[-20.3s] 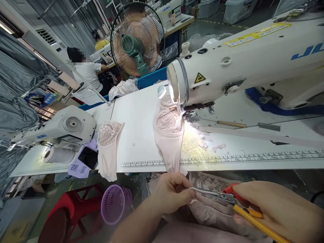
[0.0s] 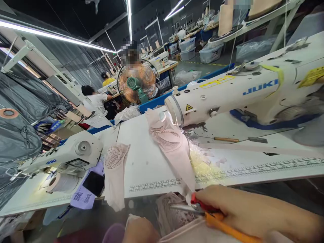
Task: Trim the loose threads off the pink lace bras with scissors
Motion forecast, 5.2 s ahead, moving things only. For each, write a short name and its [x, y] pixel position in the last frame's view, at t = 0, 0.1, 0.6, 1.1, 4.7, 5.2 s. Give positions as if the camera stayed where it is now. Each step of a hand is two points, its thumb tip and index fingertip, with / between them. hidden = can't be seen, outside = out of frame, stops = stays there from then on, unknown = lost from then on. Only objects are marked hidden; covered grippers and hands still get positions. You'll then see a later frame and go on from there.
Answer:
orange and red handled scissors: hidden [201, 203] [182, 196] [177, 184] hidden [223, 222]
pink lace bra: [195, 232] [191, 232] [205, 224] [207, 214] [223, 224] [197, 231]
left hand: [160, 237]/[146, 240] [154, 239]/outside [171, 215]/[175, 204] [181, 200]/[173, 204] [197, 227]/[200, 228] [166, 212]/[174, 209]

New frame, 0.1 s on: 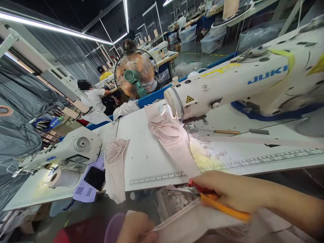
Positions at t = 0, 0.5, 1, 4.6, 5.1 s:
orange and red handled scissors: [200, 195] [181, 188] [176, 177] hidden [222, 212]
pink lace bra: [190, 223] [204, 214] [206, 206] [221, 214] [196, 221]
left hand: [154, 229]/[146, 233] [170, 206]/[174, 196] [180, 192]/[173, 197] [196, 217]/[198, 218] [166, 204]/[173, 201]
right hand: [205, 203]/[210, 196] [190, 193]/[193, 188] [185, 187]/[188, 180] unknown

